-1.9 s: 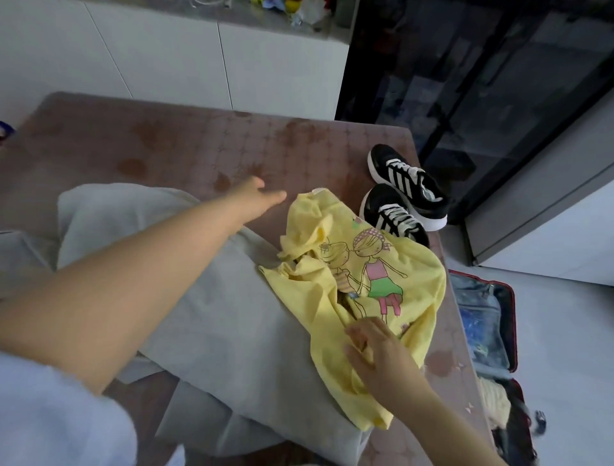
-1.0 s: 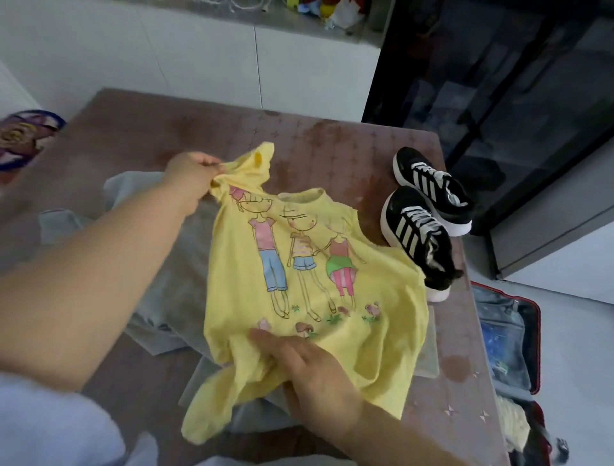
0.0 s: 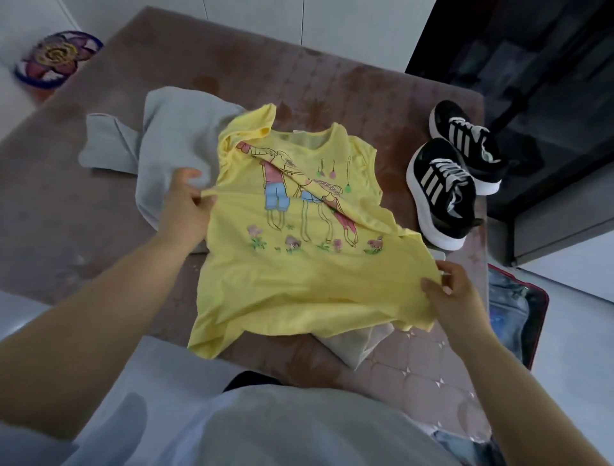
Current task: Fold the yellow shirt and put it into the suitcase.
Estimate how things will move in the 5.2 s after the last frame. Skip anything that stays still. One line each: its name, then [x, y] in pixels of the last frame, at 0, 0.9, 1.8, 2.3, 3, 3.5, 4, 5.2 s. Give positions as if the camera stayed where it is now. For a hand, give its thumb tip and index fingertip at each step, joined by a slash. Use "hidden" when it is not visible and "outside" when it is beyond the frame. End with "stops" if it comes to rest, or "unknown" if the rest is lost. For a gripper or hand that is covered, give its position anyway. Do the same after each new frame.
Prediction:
yellow printed T-shirt: [305, 235] [303, 242] [308, 211] [320, 259] [311, 273] [313, 274] [312, 270] [314, 243]
left hand: [214, 194]/[200, 173] [259, 138]/[237, 109] [169, 15]/[165, 16] [202, 261]/[215, 225] [170, 253]/[201, 247] [233, 185]/[228, 184] [216, 153]/[214, 157] [208, 143]/[208, 144]
right hand: [424, 276]/[429, 261] [351, 166]/[357, 148] unknown

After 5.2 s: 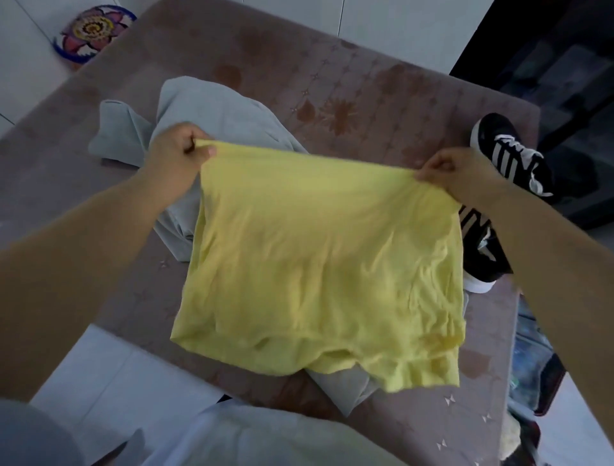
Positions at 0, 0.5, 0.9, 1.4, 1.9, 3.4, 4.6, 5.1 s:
yellow printed T-shirt: [321, 264] [323, 248] [322, 247] [316, 251] [322, 254] [347, 261] [374, 269] [378, 274]
left hand: [215, 146]/[214, 148] [271, 291]/[269, 273] [222, 286]/[219, 284] [208, 274]/[212, 272] [180, 319]/[203, 313] [289, 130]/[292, 94] [345, 187]/[332, 180] [367, 170]/[354, 168]
right hand: [412, 176]/[421, 177] [350, 328]/[343, 292] [385, 326]/[373, 304] [425, 308]/[397, 291] [427, 360]/[397, 334] [363, 302]/[353, 301] [397, 299]/[401, 278] [397, 212]/[409, 160]

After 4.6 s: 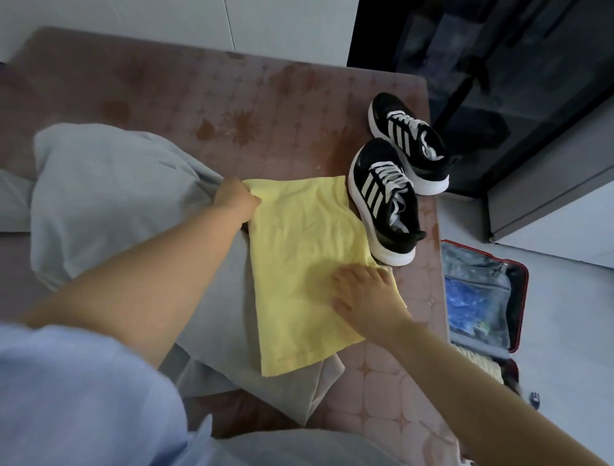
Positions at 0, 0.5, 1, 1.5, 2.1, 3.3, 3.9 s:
yellow printed T-shirt: [309, 269] [314, 267] [321, 287] [318, 312] [325, 319] [351, 393] outside
left hand: [257, 197]/[244, 194] [271, 176]/[262, 176] [268, 223]/[267, 212] [294, 368]/[285, 350] [281, 274]/[268, 261] [303, 353]/[290, 350] [479, 454]/[460, 450]
right hand: [325, 295]/[330, 271] [316, 208]/[315, 155] [375, 209]/[359, 199] [375, 328]/[356, 308] [337, 290]/[341, 261] [393, 387]/[411, 367] outside/[552, 448]

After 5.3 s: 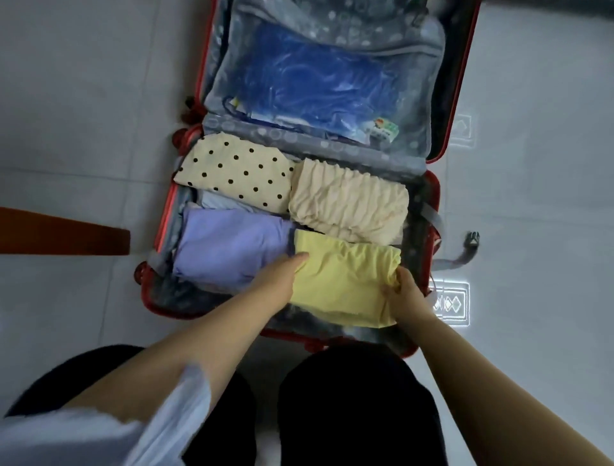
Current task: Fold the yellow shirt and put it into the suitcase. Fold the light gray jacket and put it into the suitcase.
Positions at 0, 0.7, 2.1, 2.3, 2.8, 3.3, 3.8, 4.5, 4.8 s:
left hand: [297, 268]/[306, 251] [309, 281]/[314, 254] unknown
right hand: [385, 282]/[390, 265] [370, 293]/[369, 263] unknown

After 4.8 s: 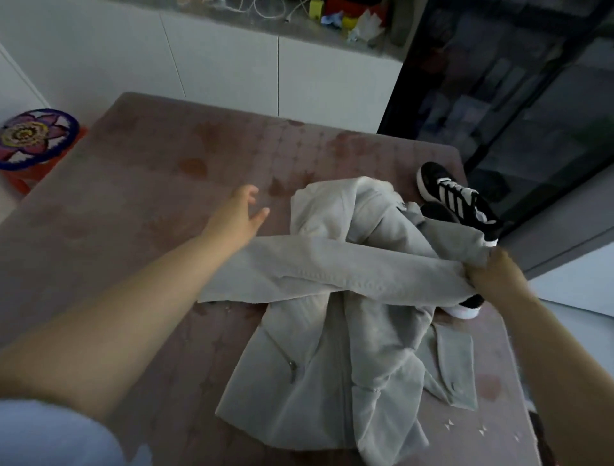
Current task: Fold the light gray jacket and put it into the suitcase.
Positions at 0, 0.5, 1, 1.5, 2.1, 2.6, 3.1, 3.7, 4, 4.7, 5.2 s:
light gray jacket: [345, 293] [346, 298] [365, 296] [362, 294] [312, 285] [277, 296] [293, 305] [270, 315] [265, 326] [279, 318] [269, 313]
left hand: [267, 209]/[256, 191] [305, 224]/[306, 222] [288, 186]/[286, 185] [291, 255]/[293, 259] [241, 114]/[223, 110] [187, 268]/[193, 238] [226, 339]/[245, 341] [137, 339]/[131, 310] [171, 367]/[165, 361] [168, 339]/[152, 328] [122, 266]/[143, 231]
right hand: [474, 252]/[471, 260] [375, 288]/[371, 283] [533, 317]/[523, 304] [307, 320]/[344, 263] [383, 277]/[393, 287] [308, 330]/[317, 348] [488, 292]/[500, 317] [336, 396]/[350, 428] [332, 375]/[336, 384] [376, 355]/[386, 342] [187, 325]/[197, 279]

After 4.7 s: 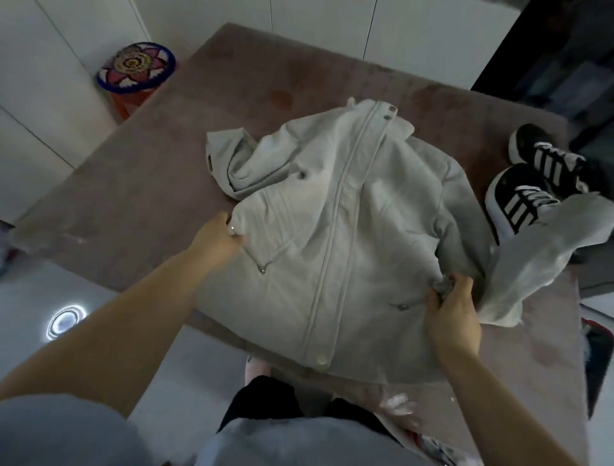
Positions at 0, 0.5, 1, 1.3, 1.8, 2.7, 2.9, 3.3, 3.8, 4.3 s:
light gray jacket: [345, 240] [338, 233] [322, 223] [308, 218] [294, 208] [275, 217] [261, 215] [327, 242] [331, 236] [316, 218]
left hand: [248, 235]/[236, 225] [218, 168]/[238, 142] [111, 112]/[102, 105] [85, 127]/[78, 120] [118, 214]/[110, 187] [10, 192]/[25, 200] [29, 108]/[46, 132] [206, 164]/[191, 158] [267, 176]/[275, 138] [224, 57]/[225, 62]
right hand: [435, 290]/[447, 281] [271, 220]/[284, 184] [242, 226]/[261, 191] [229, 223]/[251, 191] [180, 229]/[176, 200] [57, 279]/[67, 203] [50, 177]/[74, 133] [425, 163]/[430, 159] [496, 202]/[514, 189] [452, 169]/[455, 158]

